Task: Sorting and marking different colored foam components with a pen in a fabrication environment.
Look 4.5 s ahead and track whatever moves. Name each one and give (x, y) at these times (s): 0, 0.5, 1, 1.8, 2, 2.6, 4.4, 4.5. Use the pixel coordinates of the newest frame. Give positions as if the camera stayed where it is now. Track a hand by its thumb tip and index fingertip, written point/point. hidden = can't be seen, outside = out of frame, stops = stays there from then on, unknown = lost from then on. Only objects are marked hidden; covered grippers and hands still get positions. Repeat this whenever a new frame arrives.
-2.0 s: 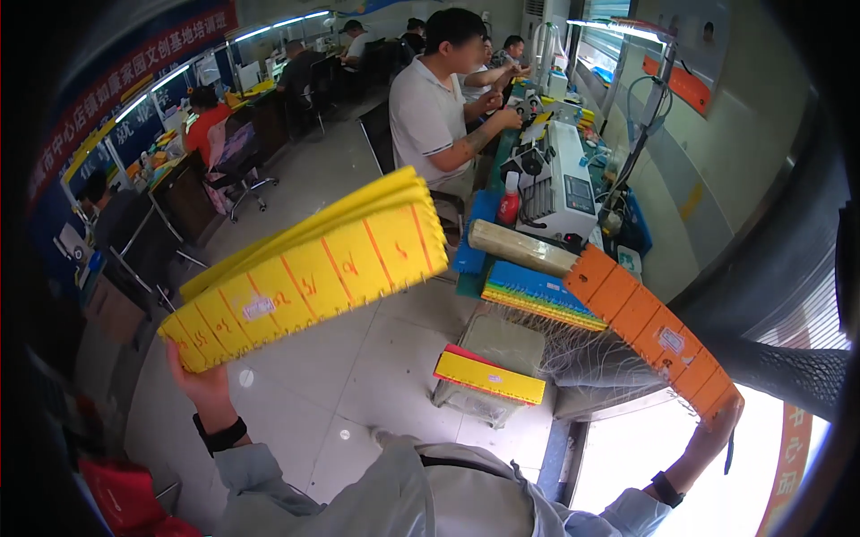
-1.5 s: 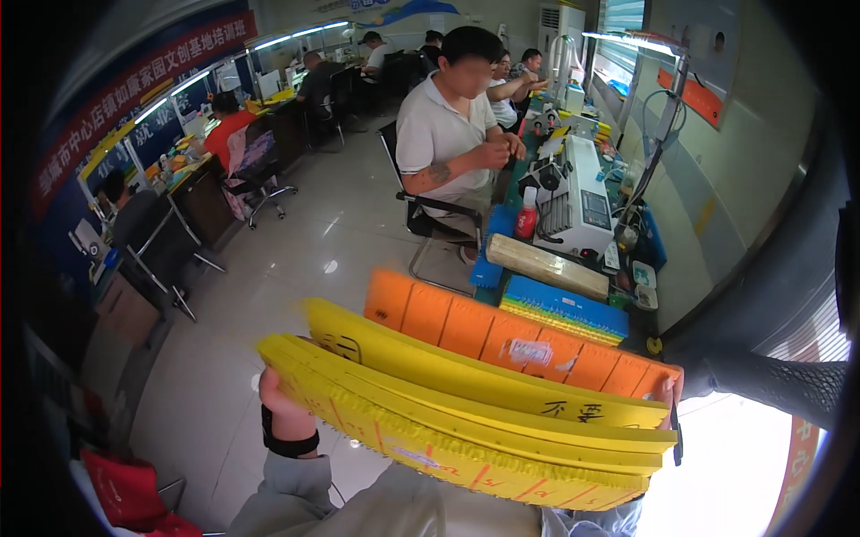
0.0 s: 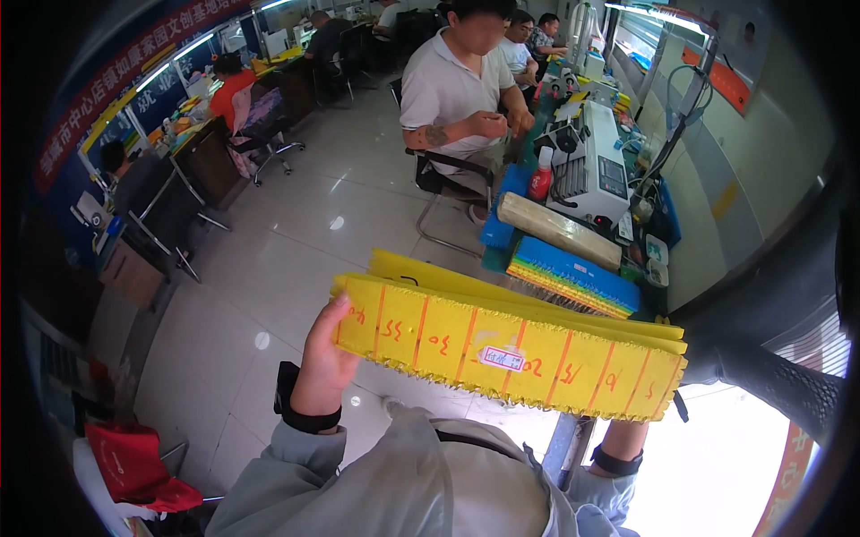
black pen: (680, 405) (681, 405) (686, 404) (596, 434) (593, 434) (590, 431) (583, 428) (583, 427)
right hand: (661, 294)/(647, 286) (657, 371)/(645, 359) (684, 356)/(675, 340) (560, 390)/(576, 387) (558, 390)/(573, 388) (556, 384)/(570, 381) (546, 382)/(562, 378) (546, 382)/(561, 379)

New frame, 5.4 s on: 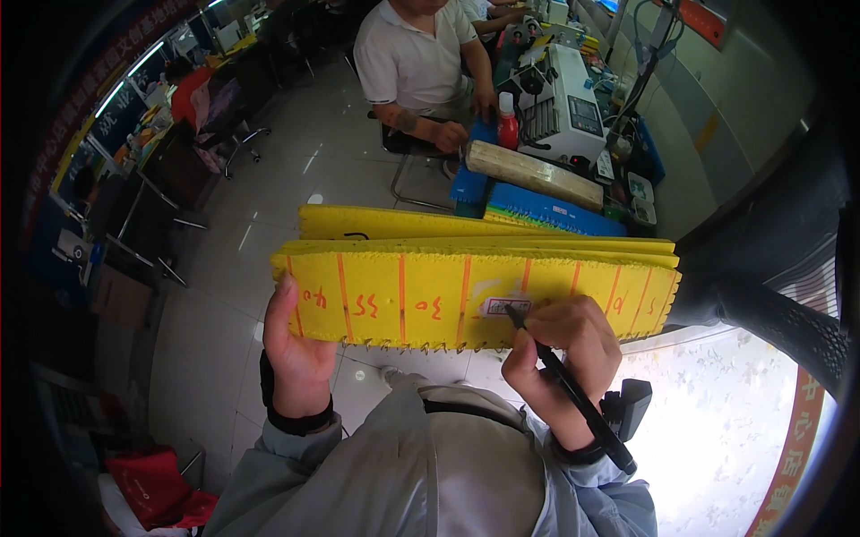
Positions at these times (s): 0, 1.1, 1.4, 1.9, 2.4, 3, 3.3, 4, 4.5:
yellow foam board with red numbers: (477, 301) (461, 286) (482, 287) (473, 315) (479, 319) (493, 325) (489, 323) (600, 366) (597, 334)
stack of yellow foam boards: (481, 234) (467, 229) (494, 225) (471, 240) (462, 250) (476, 254) (480, 249) (373, 209) (392, 205)
black pen: (571, 388) (660, 342) (651, 354) (670, 377) (683, 388) (695, 398) (698, 396) (731, 373) (719, 378)
left hand: (276, 284)/(302, 249) (267, 288)/(288, 254) (271, 289)/(293, 255) (271, 312)/(287, 269) (267, 302)/(306, 263) (290, 290)/(319, 268) (281, 283)/(313, 259) (216, 268)/(239, 244) (214, 263)/(236, 243)
right hand: (520, 336)/(535, 332) (659, 289)/(679, 275) (650, 299)/(676, 288) (659, 333)/(663, 291) (687, 332)/(683, 288) (701, 340)/(702, 292) (701, 342)/(693, 288) (731, 354)/(731, 332) (726, 357)/(715, 332)

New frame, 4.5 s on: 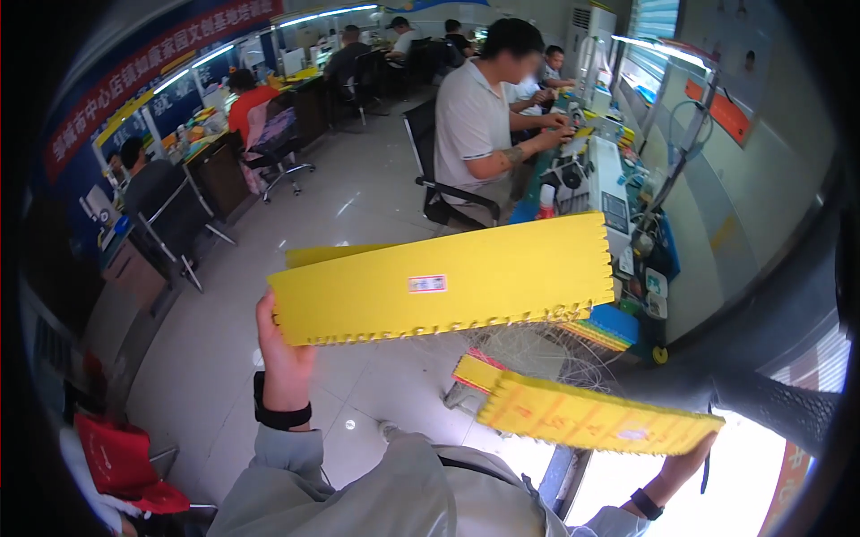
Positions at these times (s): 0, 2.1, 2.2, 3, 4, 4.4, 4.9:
orange foam board: hidden (601, 282) (602, 284) (611, 290) (619, 315) (612, 313) (604, 309)
yellow foam board with red numbers: (598, 416) (765, 350) (761, 357) (671, 517) outside stops
stack of yellow foam boards: (441, 282) (467, 259) (467, 259) (467, 251) (466, 268) (475, 282) (482, 291)
black pen: (707, 456) (692, 435) (692, 433) (751, 443) (749, 489) (665, 403) (624, 397)
left hand: (266, 293)/(292, 281) (289, 288)/(314, 277) (291, 288)/(316, 277) (290, 295)/(314, 281) (289, 299)/(311, 287) (299, 308)/(322, 298) (309, 310)/(331, 298)
right hand: (715, 438)/(708, 416) (700, 414)/(700, 400) (699, 412)/(699, 399) (753, 480)/(743, 471) (755, 501)/(757, 477) (618, 389)/(648, 334) (603, 343)/(611, 328)

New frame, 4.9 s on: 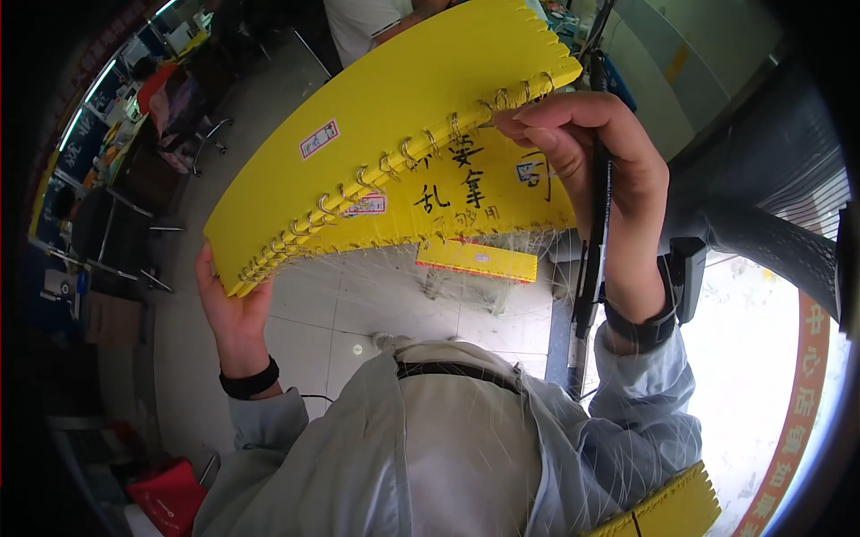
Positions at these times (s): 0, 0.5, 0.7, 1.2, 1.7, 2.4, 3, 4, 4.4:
orange foam board: (548, 138) (537, 136) (511, 115) (438, 102) (340, 114) (330, 111) (321, 109) (515, 160) (626, 230)
yellow foam board with red numbers: (661, 509) (661, 509) (661, 509) (639, 515) (661, 483) (663, 399) (670, 195) (651, 192) (607, 282)
stack of yellow foam boards: (390, 150) (359, 139) (341, 133) (302, 154) (251, 181) (259, 194) (241, 187) (370, 156) (500, 184)
black pen: (595, 222) (671, 291) (707, 318) hidden hidden (738, 338) (741, 313) (706, 266) (665, 248)
left hand: (209, 245)/(227, 222) (201, 247)/(216, 225) (203, 254)/(219, 233) (201, 263)/(214, 244) (192, 280)/(201, 265) (209, 303)/(215, 288) (215, 309)/(201, 300) (229, 280)/(242, 255) (303, 250)/(324, 230)
right hand: (532, 141)/(535, 115) (611, 265)/(609, 252) (683, 341)/(669, 303) (712, 478)/(730, 435) (713, 435)/(716, 394) (734, 325)/(724, 308) (734, 278)/(727, 265) (706, 229)/(698, 222) (646, 211)/(632, 207)

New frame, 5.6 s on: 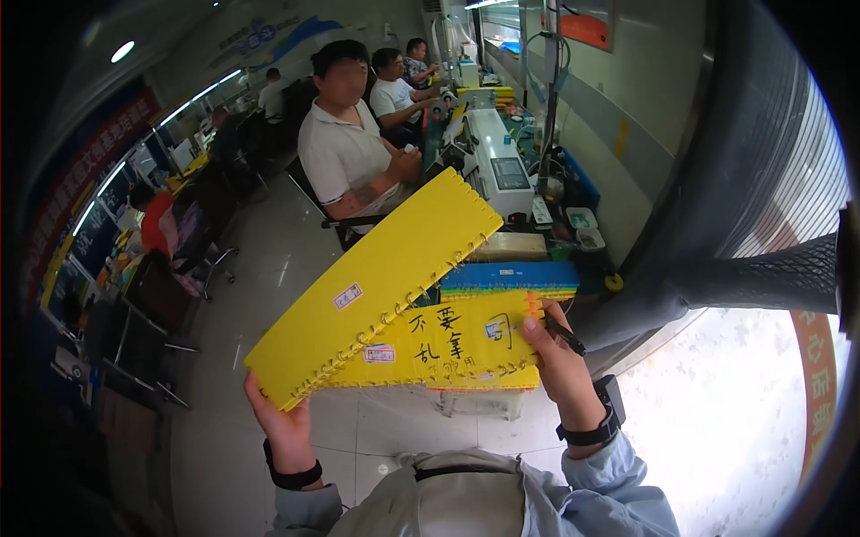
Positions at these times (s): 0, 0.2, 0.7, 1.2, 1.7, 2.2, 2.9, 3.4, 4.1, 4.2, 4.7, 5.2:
stack of yellow foam boards: (387, 306) (387, 309) (388, 302) (376, 280) (414, 344) (423, 354) (441, 393) (438, 396) (445, 374) stops
black pen: (563, 334) (561, 332) (571, 332) (602, 319) (611, 321) (607, 324) (614, 334) (609, 333) (668, 359) (698, 384) (549, 433) (547, 430)
left hand: (249, 373)/(269, 352) (251, 374)/(272, 354) (249, 367)/(267, 347) (217, 361)/(233, 346) (259, 358)/(279, 348) (282, 355)/(302, 344) (293, 365)/(317, 349) (281, 376)/(309, 358) (270, 379)/(297, 361) (271, 378)/(298, 359) (278, 377)/(308, 354) (270, 380)/(301, 354)
right hand: (530, 322)/(523, 306) (527, 322)/(522, 306) (531, 324)/(535, 300) (566, 305)/(573, 289) (574, 309)/(574, 291) (566, 319)/(566, 300) (578, 322)/(574, 306) (571, 323)/(566, 309) (669, 318)/(653, 293) (729, 363)/(723, 312) (496, 398)/(512, 396) (494, 397)/(509, 395)

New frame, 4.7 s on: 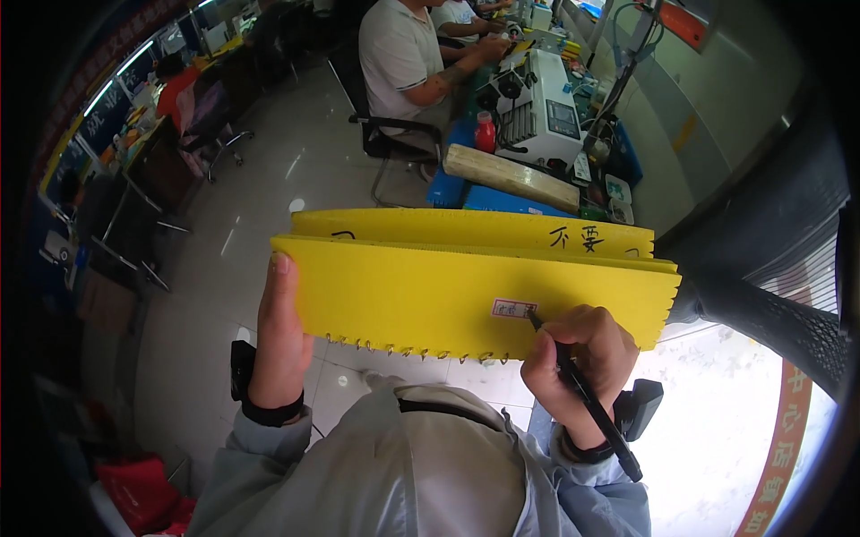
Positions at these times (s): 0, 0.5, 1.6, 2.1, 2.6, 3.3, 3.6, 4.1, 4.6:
orange foam board: hidden hidden hidden hidden hidden (608, 185) (609, 181) (650, 195) hidden
stack of yellow foam boards: (477, 289) (475, 288) (476, 283) (467, 271) (461, 265) (477, 305) (467, 306) (478, 315) hidden
black pen: (585, 393) (585, 389) (609, 376) (692, 370) (684, 358) (687, 370) (602, 450) (563, 410) (563, 392)
left hand: (275, 257)/(316, 238) (264, 260)/(308, 236) (268, 255)/(312, 229) (268, 258)/(299, 232) (261, 274)/(281, 240) (251, 285)/(276, 250) (248, 301)/(276, 255) (241, 301)/(277, 259) unknown
right hand: (536, 338)/(557, 339) (535, 335)/(555, 337) (549, 335)/(569, 337) (718, 313)/(710, 292) (684, 301)/(676, 280) (727, 373)/(690, 362) (611, 506)/(587, 411) (538, 386)/(546, 388) (537, 370)/(544, 368)

